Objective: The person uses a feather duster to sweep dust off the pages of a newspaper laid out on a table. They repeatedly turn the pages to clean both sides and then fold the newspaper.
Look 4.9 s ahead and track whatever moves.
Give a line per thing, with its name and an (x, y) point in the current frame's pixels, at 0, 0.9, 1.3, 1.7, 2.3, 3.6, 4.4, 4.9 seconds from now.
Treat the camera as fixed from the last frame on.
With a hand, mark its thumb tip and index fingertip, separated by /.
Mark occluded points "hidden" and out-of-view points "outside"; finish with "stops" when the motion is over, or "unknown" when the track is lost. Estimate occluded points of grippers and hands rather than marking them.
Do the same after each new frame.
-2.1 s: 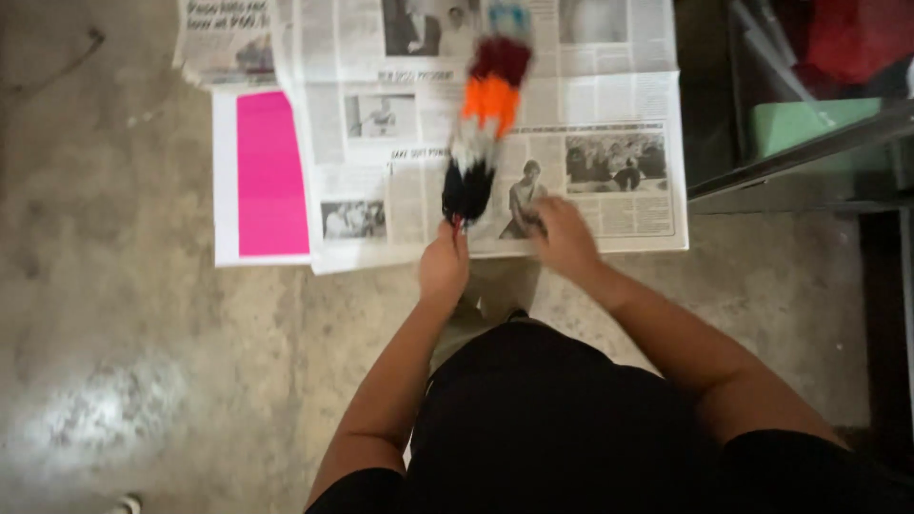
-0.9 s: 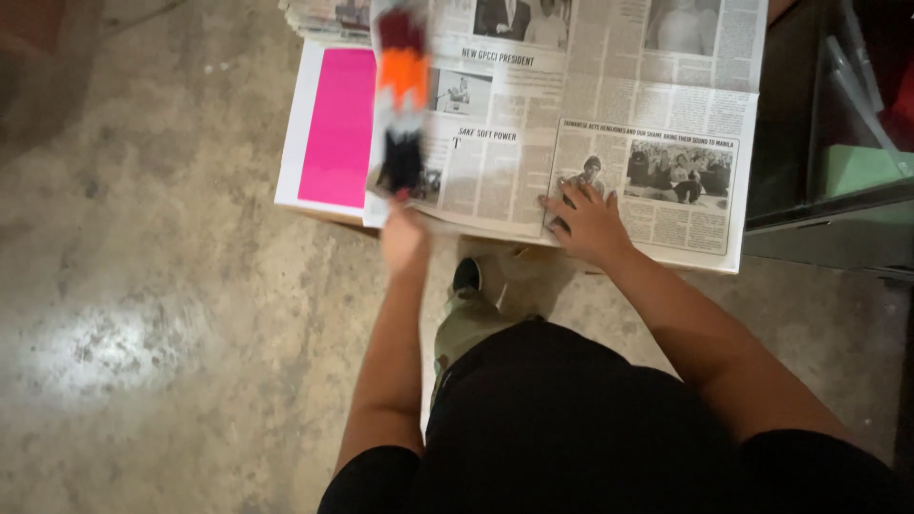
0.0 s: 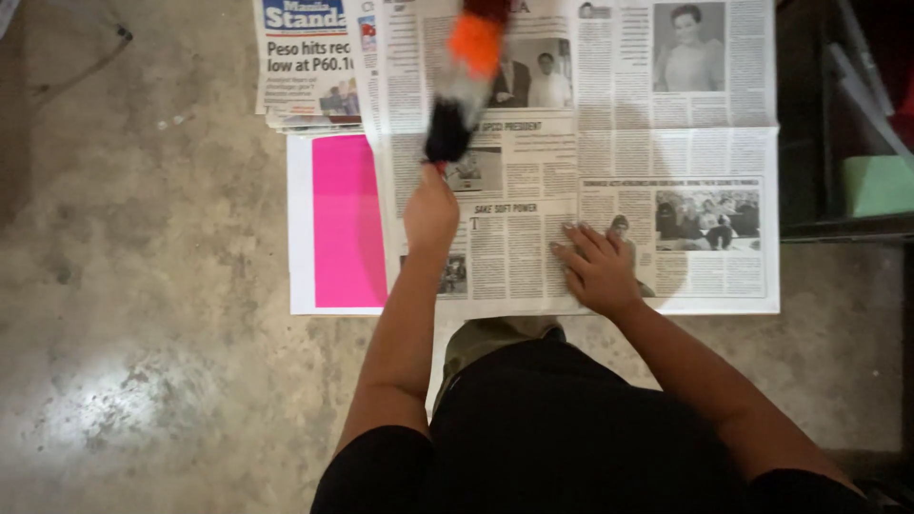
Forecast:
multicolored feather duster: (466, 74) (299, 139) (317, 140) (317, 140) (317, 140) (317, 140) (317, 140) (325, 140)
open newspaper: (576, 131) (576, 131) (558, 138) (555, 142) (595, 168) (590, 142) (586, 149) (586, 149)
left hand: (439, 186)/(428, 174) (337, 226)/(310, 222) (435, 237)/(390, 221) (437, 245)/(382, 225) (619, 205)/(599, 187) (409, 177)/(408, 162) (394, 174)/(386, 154) (360, 244)/(347, 244)
right hand: (564, 269)/(556, 249) (699, 246)/(723, 227) (730, 253)/(754, 246) (750, 244)/(753, 241) (681, 206)/(685, 194) (581, 158)/(577, 122) (580, 158)/(586, 121) (574, 239)/(586, 195)

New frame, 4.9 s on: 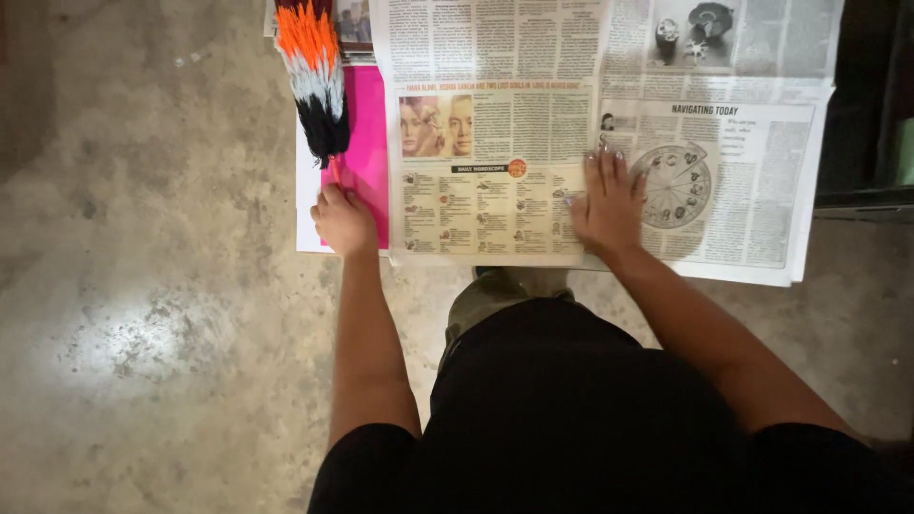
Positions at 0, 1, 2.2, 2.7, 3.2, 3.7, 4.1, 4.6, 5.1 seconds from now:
multicolored feather duster: (316, 77) (713, 96) (847, 194) (810, 211) (770, 215) (719, 174) (712, 180) (836, 191) (774, 121)
left hand: (352, 195)/(339, 194) (660, 230)/(655, 215) (623, 247)/(619, 201) (622, 251)/(620, 204) (618, 251)/(619, 204) (607, 250)/(615, 203) (597, 243)/(598, 199) (592, 240)/(591, 197) (588, 269)/(595, 219)
right hand: (576, 201)/(592, 154) (668, 261)/(658, 250) (770, 324)/(775, 302) (798, 339)/(808, 327) (791, 333)/(798, 326) (724, 292)/(726, 283) (706, 303)/(706, 294) (781, 307)/(790, 303) (749, 234)/(750, 235)

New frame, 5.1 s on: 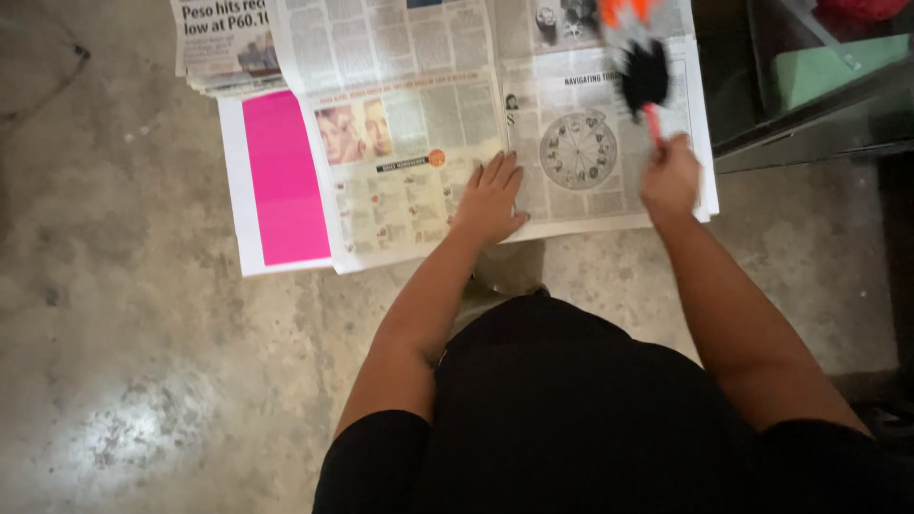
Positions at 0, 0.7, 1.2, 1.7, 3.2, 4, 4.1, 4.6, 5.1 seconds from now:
multicolored feather duster: (633, 34) outside (653, 2) (456, 104) (233, 113) (198, 53) (265, 28) (260, 66) (173, 175)
left hand: (522, 218)/(518, 170) (528, 239)/(521, 169) (524, 242)/(515, 170) (494, 197)/(487, 176) (296, 208)/(276, 194) (269, 153)/(244, 133) (309, 143)/(290, 121) (307, 182)/(269, 160) (221, 248)/(211, 254)
right hand: (657, 151)/(658, 152) (617, 118)/(621, 117) (679, 118)/(682, 117) (503, 229)/(500, 217) (505, 192)/(505, 180) (523, 184)/(527, 179) (517, 190)/(523, 182) (580, 205)/(585, 194) (620, 197)/(660, 182)

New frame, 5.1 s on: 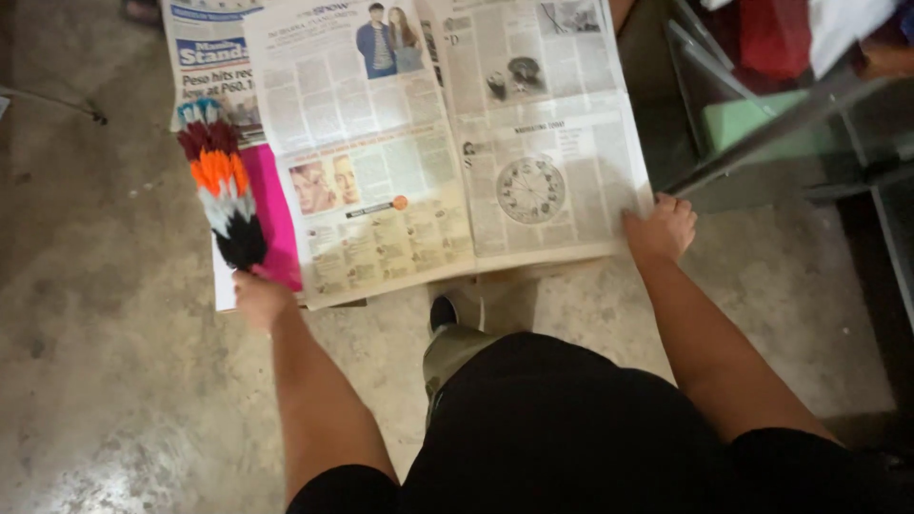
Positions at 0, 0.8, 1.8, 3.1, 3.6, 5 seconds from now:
multicolored feather duster: (226, 197) (250, 215) (250, 215) (250, 215) (267, 216) (649, 190)
open newspaper: (450, 121) (459, 130) (475, 145) (476, 149) (496, 143) (496, 143)
left hand: (257, 268)/(247, 274) (500, 263)/(499, 226) (449, 155)/(430, 150) (326, 173)/(316, 169) (308, 238)/(251, 234) (521, 254)/(498, 208)
right hand: (627, 213)/(663, 199) (647, 212)/(658, 207) (466, 231)/(467, 221) (487, 185)/(489, 153) (464, 219)/(473, 173) (654, 263)/(656, 263)

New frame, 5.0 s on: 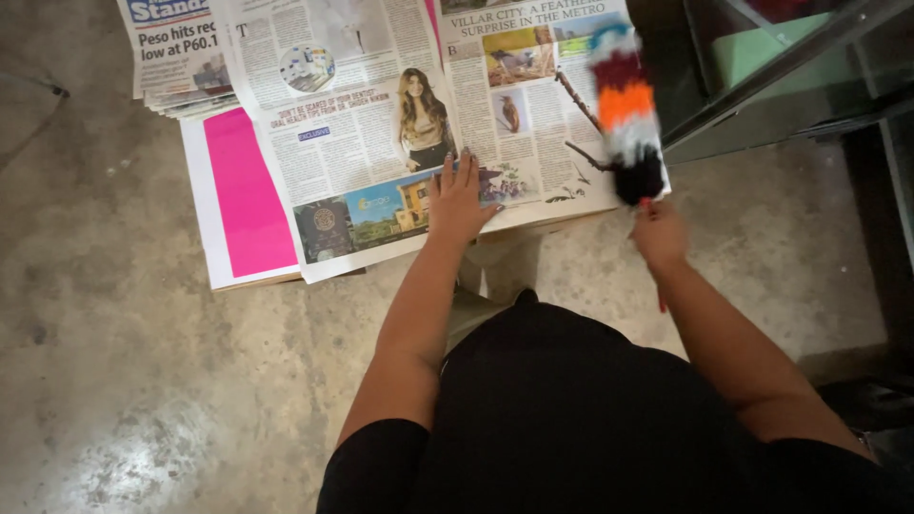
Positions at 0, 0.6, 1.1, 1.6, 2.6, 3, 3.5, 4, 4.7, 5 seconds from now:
multicolored feather duster: (630, 131) (625, 119) (615, 49) (507, 54) outside (477, 105) (407, 160) (444, 170) (431, 80) (360, 47)
left hand: (498, 209)/(472, 160) (499, 184)/(474, 130) (516, 167)/(500, 102) (510, 174)/(487, 98) (512, 162)/(492, 94) (504, 194)/(493, 182) (425, 241)/(416, 248) (430, 257)/(408, 243) (423, 181)/(404, 157) (358, 137)/(340, 115)
right hand: (638, 212)/(640, 212) (648, 201)/(653, 202) (629, 156)/(629, 142) (555, 141)/(554, 138) (637, 96)/(636, 89) (524, 221)/(521, 213) (509, 225)/(497, 201) (516, 221)/(499, 199) (487, 180)/(478, 142) (489, 181)/(477, 140)

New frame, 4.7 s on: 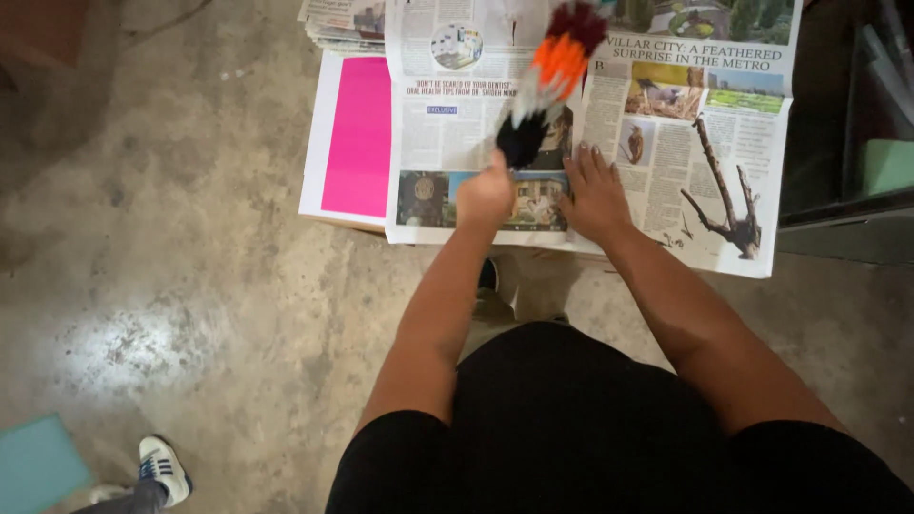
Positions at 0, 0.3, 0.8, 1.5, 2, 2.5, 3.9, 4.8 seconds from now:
multicolored feather duster: (546, 86) (492, 30) (524, 39) (351, 79) (374, 83) stops
open newspaper: (586, 89) (586, 89) (586, 89) (586, 89) (586, 89) (603, 123) (649, 94) (597, 97)
left hand: (500, 178)/(491, 150) (457, 116)/(450, 90) (467, 125)/(462, 127) (355, 168)/(348, 171) (478, 191)/(459, 168) (610, 257)/(620, 234) (698, 64)/(677, 8) (497, 27)/(497, 27)
right hand: (562, 198)/(567, 159) (563, 200)/(566, 157) (571, 208)/(573, 166) (608, 196)/(607, 163) (760, 252)/(791, 258) (774, 245)/(798, 244) (608, 154)/(594, 134) (662, 138)/(688, 103)

